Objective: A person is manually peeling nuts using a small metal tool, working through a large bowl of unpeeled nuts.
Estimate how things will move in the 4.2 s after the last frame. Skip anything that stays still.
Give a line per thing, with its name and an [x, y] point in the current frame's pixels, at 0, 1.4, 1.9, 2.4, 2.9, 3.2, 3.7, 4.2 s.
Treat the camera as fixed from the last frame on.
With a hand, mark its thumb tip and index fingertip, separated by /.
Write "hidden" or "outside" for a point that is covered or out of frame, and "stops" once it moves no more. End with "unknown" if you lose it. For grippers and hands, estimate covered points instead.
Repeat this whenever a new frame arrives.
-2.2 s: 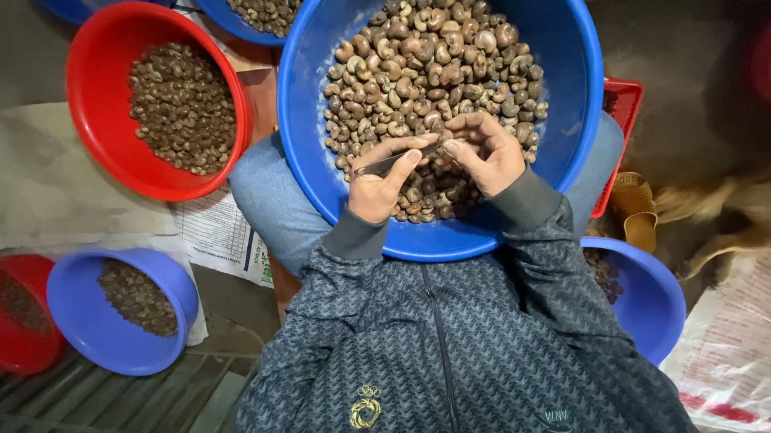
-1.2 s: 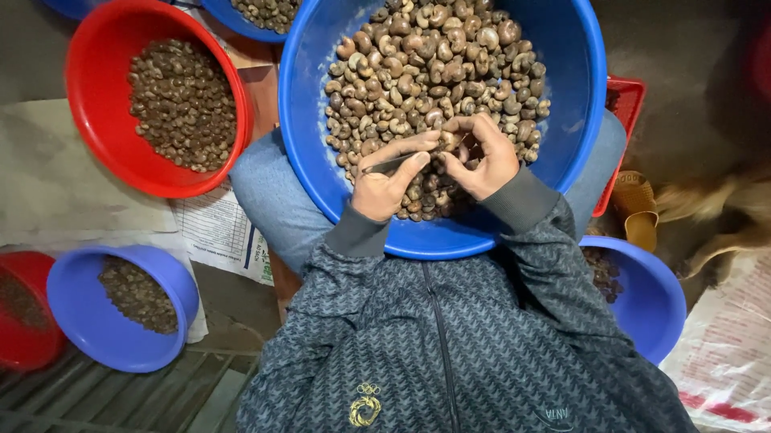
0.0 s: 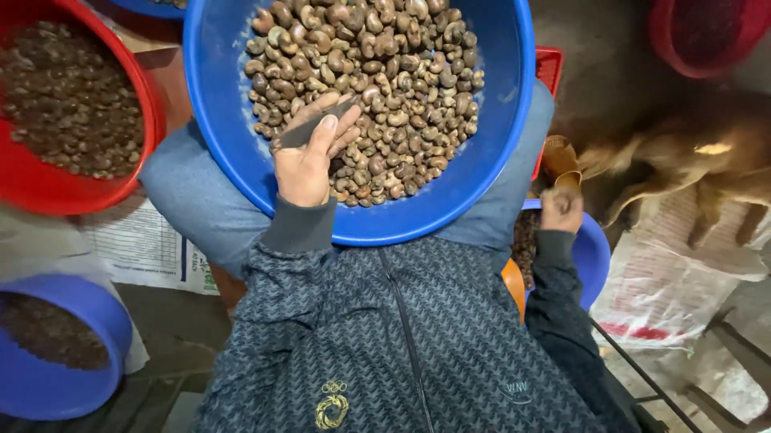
small metal knife: [313, 125] [305, 132] [319, 134] [318, 137] [320, 140] [322, 139] [319, 137] [315, 134]
left hand: [332, 118]/[335, 98] [326, 122]/[335, 105] [341, 126]/[349, 115] [344, 125]/[351, 109] [346, 128]/[358, 112] [345, 126]/[354, 110] stops
right hand: [544, 185]/[560, 190] [439, 115]/[442, 106] [438, 117]/[443, 103] [387, 116]/[388, 103] [389, 122]/[386, 105] [390, 124]/[391, 109] [386, 123]/[385, 100] [389, 125]/[385, 102]

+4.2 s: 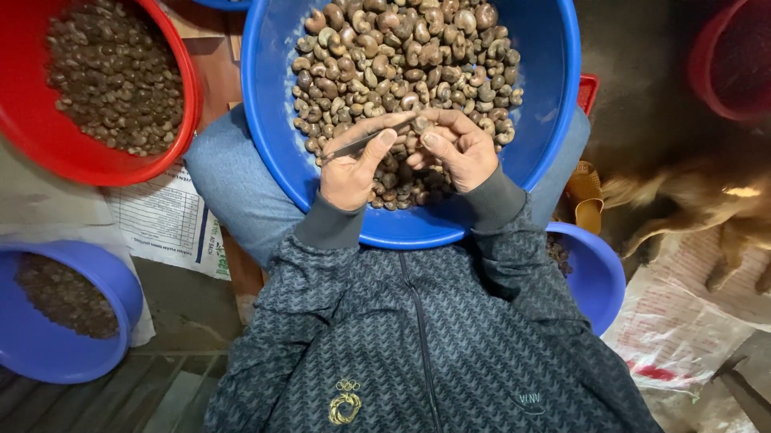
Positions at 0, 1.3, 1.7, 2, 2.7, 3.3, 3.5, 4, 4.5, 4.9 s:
small metal knife: [365, 140] [377, 152] [365, 135] [364, 141] [355, 141] [349, 142] [361, 151] [376, 156] stops
brown cashew nut: [422, 125] [435, 137] [601, 187] hidden hidden hidden hidden hidden hidden hidden
brown cashew nut: hidden hidden hidden hidden hidden [441, 93] [429, 121] [429, 132] stops
left hand: [393, 133]/[402, 120] [404, 141]/[415, 126] [379, 128]/[390, 113] [388, 138]/[389, 114] [377, 140]/[376, 122] [374, 139]/[376, 117] [396, 139]/[401, 126] [409, 147]/[416, 136] [403, 146]/[413, 134] [403, 150]/[414, 137]
right hand: [430, 138]/[428, 115] [441, 144]/[427, 112] [597, 193]/[611, 166] [570, 254]/[576, 245] [495, 113]/[502, 91] [446, 102]/[453, 87] [433, 127]/[432, 113] [422, 146]/[424, 113] [416, 148]/[423, 112] [424, 148]/[424, 115]

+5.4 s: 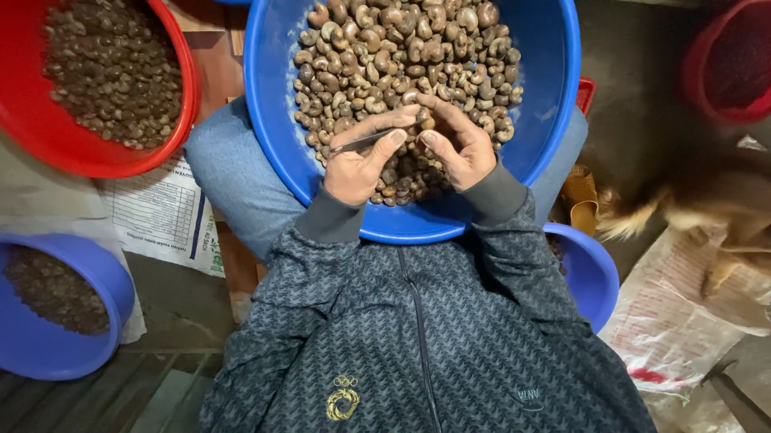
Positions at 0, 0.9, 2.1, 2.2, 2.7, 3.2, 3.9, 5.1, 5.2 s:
small metal knife: [369, 138] [368, 137] [344, 122] [341, 120] [356, 121] [345, 122] [361, 131] [368, 140] [368, 141]
brown cashew nut: [425, 120] [425, 119] [603, 162] [595, 184] hidden hidden hidden hidden hidden
brown cashew nut: hidden hidden hidden hidden hidden hidden [438, 121] [423, 116] [423, 117]
left hand: [404, 129]/[413, 118] [400, 128]/[408, 114] [363, 116]/[368, 104] [359, 108]/[368, 100] [377, 111]/[384, 97] [369, 115]/[375, 99] [385, 127]/[397, 113] [404, 128]/[414, 115] [402, 129]/[415, 117]
right hand: [427, 129]/[423, 89] [428, 132]/[424, 98] [597, 171]/[621, 150] [589, 184]/[606, 175] [573, 234]/[596, 232] [502, 126]/[505, 107] [438, 132]/[441, 111] [426, 128]/[432, 106] [425, 128]/[431, 106]

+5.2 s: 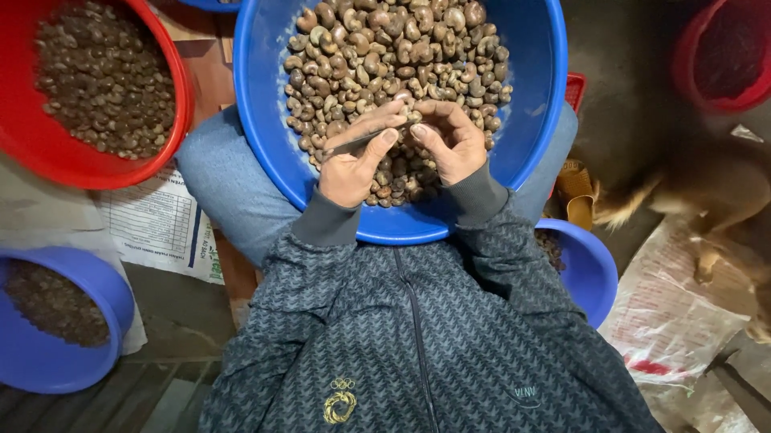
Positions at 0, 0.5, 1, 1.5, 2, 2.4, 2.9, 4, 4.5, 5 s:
brown cashew nut: [413, 117] [413, 116] [412, 117] [413, 119] [413, 115] [414, 119] [412, 123] [592, 233] hidden hidden
left hand: [392, 128]/[405, 116] [395, 131]/[404, 117] [389, 126]/[398, 111] [389, 129]/[400, 114] [389, 129]/[399, 115] [397, 133]/[402, 121] [390, 134]/[400, 121] [393, 134]/[399, 122] [379, 137]/[383, 119] [377, 135]/[380, 115]
right hand: [416, 127]/[421, 105] [419, 125]/[424, 107] [422, 125]/[425, 103] [425, 123]/[423, 106] [421, 124]/[420, 102] [414, 133]/[418, 103] [414, 132]/[414, 101] [577, 218]/[596, 213] [440, 86]/[436, 58] [415, 79]/[418, 64]

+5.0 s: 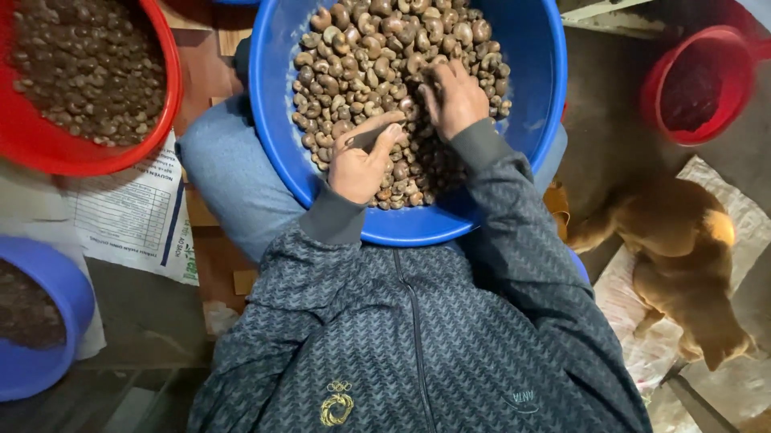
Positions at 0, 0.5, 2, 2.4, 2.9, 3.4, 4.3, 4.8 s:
small metal knife: [370, 136] [386, 144] [383, 145] [385, 146] [379, 142] [384, 147] stops
left hand: [395, 133]/[399, 114] [416, 136]/[426, 122] [417, 140]/[428, 131] [419, 141]/[428, 129] [410, 135]/[420, 123] [416, 138]/[424, 124] [421, 144]/[431, 131] [423, 145]/[431, 133]
right hand: [430, 84]/[434, 70] [430, 143]/[433, 109] [441, 145]/[444, 108] [429, 153]/[436, 115] [429, 148]/[432, 118] [427, 150]/[427, 133] [436, 143]/[438, 115] [436, 142]/[442, 108]

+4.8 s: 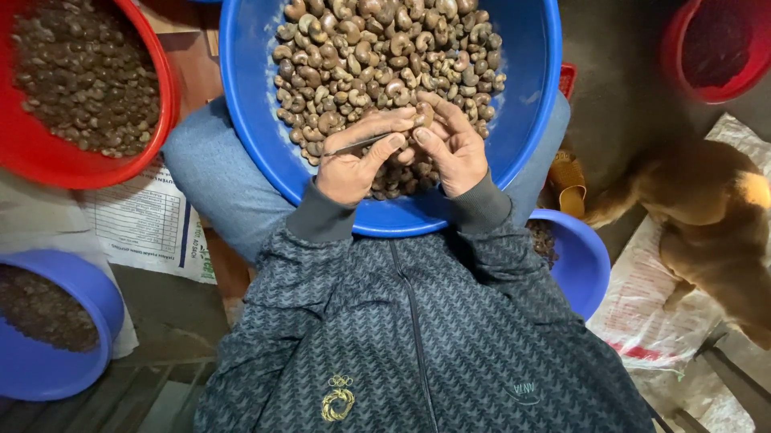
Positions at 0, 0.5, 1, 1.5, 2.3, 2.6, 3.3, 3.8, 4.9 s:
brown cashew nut: [423, 115] [417, 117] [413, 123] [414, 127] [411, 131] stops
right hand: [421, 129]/[425, 91] [414, 134]/[419, 96] [408, 138]/[415, 105] [406, 139]/[412, 117] [404, 143]/[410, 128] stops

